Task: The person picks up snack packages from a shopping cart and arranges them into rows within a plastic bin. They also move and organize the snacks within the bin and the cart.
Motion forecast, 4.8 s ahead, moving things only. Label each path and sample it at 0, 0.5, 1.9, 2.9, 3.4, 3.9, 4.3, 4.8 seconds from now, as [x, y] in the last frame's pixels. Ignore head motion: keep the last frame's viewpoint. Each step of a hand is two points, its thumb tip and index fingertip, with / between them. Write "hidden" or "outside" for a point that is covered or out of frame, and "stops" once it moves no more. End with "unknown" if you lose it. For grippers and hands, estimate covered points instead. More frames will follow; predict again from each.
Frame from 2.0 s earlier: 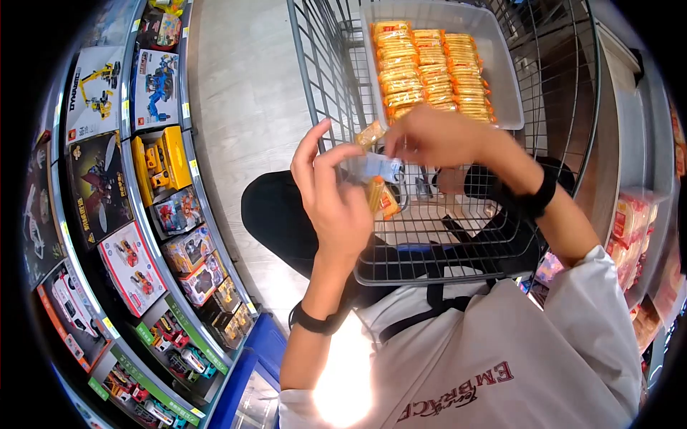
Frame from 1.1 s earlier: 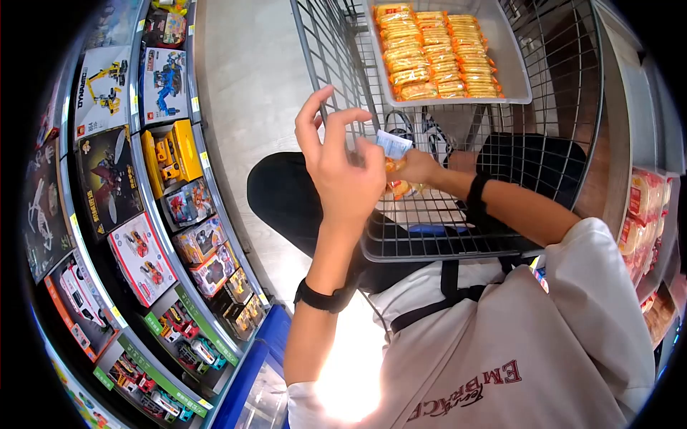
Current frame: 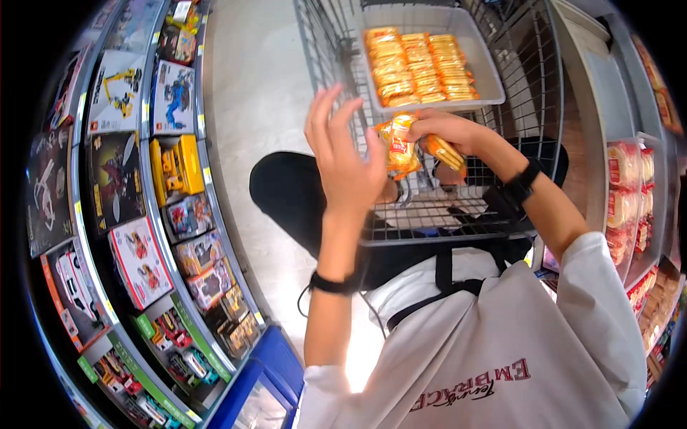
bunch of orange snack packs: [399, 145] [435, 143] [434, 150] [420, 132] [406, 100] [437, 69] [425, 87] [413, 84]
orange rice cracker pack: [443, 153] [485, 183] [462, 160] [441, 88] hidden hidden hidden hidden
left hand: [367, 129]/[362, 100] [454, 162]/[433, 128] [463, 176]/[431, 130] [423, 162]/[406, 101] [399, 130]/[385, 79] [425, 87]/[422, 59] [425, 99]/[418, 80] [397, 89]/[401, 88]
right hand: [405, 134]/[404, 139] [463, 120]/[455, 136] [477, 144]/[471, 141] [443, 86]/[446, 76] [415, 106]/[419, 95] [413, 79]/[418, 84] [418, 66]/[414, 76] [419, 89]/[414, 81]

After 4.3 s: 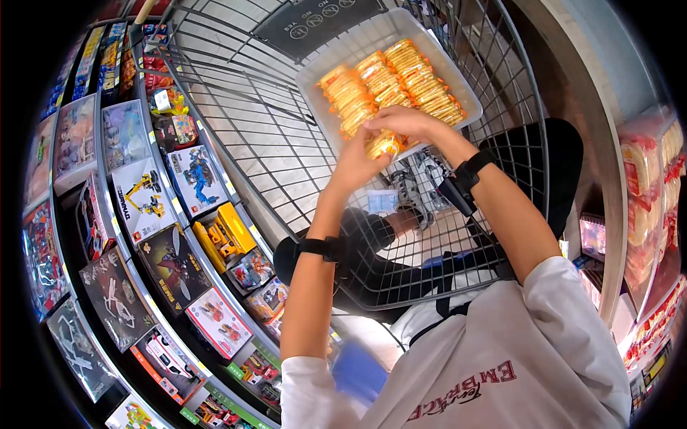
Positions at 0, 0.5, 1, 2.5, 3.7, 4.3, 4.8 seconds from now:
orange rice cracker pack: hidden [386, 153] [386, 153] [386, 153] [380, 156] [366, 163] [366, 163]
left hand: [391, 152]/[379, 131] [366, 144]/[370, 140] [380, 143]/[372, 139] [380, 153]/[375, 144] [355, 158]/[353, 143] [343, 147]/[337, 135] [355, 127]/[348, 112]
right hand: [370, 121]/[373, 128] [386, 136]/[380, 126] [395, 134]/[388, 126] [392, 133]/[399, 133] [391, 141]/[401, 139] [382, 138]/[390, 136] [377, 154]/[383, 141]

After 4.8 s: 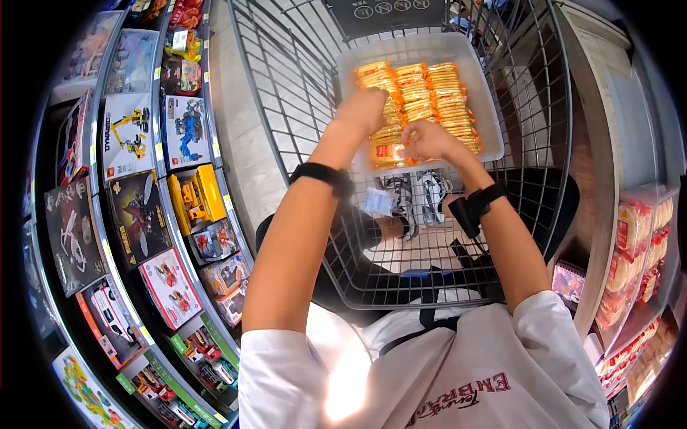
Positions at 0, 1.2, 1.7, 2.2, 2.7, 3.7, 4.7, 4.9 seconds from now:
orange rice cracker pack: [388, 156] [424, 126] [425, 125] [466, 95] [468, 77] [437, 74] [439, 76] [434, 77]
left hand: [387, 121]/[382, 105] [389, 133]/[387, 129] [393, 150]/[388, 135] [411, 126]/[409, 121] [419, 120]/[418, 101] [416, 123]/[417, 99] [455, 128]/[450, 101] [453, 130]/[450, 100]
right hand: [398, 153]/[405, 143] [436, 127]/[432, 118] [435, 128]/[428, 115] [463, 105]/[471, 89] [464, 84]/[472, 76] [436, 81]/[435, 67] [447, 81]/[448, 64] [449, 91]/[449, 75]

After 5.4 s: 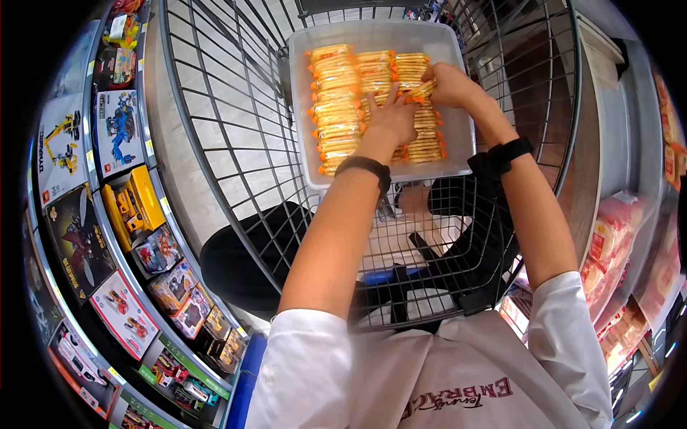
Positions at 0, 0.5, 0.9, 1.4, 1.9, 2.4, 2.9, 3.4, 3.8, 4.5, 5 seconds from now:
clear plastic bin of orange snack packs: [381, 104] [381, 104] [381, 104] [381, 104] [381, 104] [381, 104] [386, 105] [372, 96] [376, 95] [511, 91] [656, 101]
orange rice cracker pack: [422, 91] [417, 83] [416, 78] [409, 88] [404, 81] [392, 89] [505, 181] [434, 224] [407, 228] [424, 225] [424, 225]
left hand: [408, 128]/[415, 104] [403, 122]/[415, 93] [402, 126]/[417, 96] [399, 130]/[414, 101] [387, 115]/[387, 113] [454, 168]/[443, 117] [414, 219]/[425, 190] [382, 178]/[385, 170] [378, 173]/[377, 170] [420, 401]/[490, 381] unknown
right hand: [430, 92]/[425, 78] [423, 82]/[426, 72] [418, 81]/[420, 69] [417, 85]/[416, 82] [411, 80]/[410, 76] [498, 171]/[518, 128] [581, 291]/[602, 256] [497, 268]/[496, 242] [445, 267]/[452, 240] [551, 377]/[562, 384] [663, 271]/[677, 277]

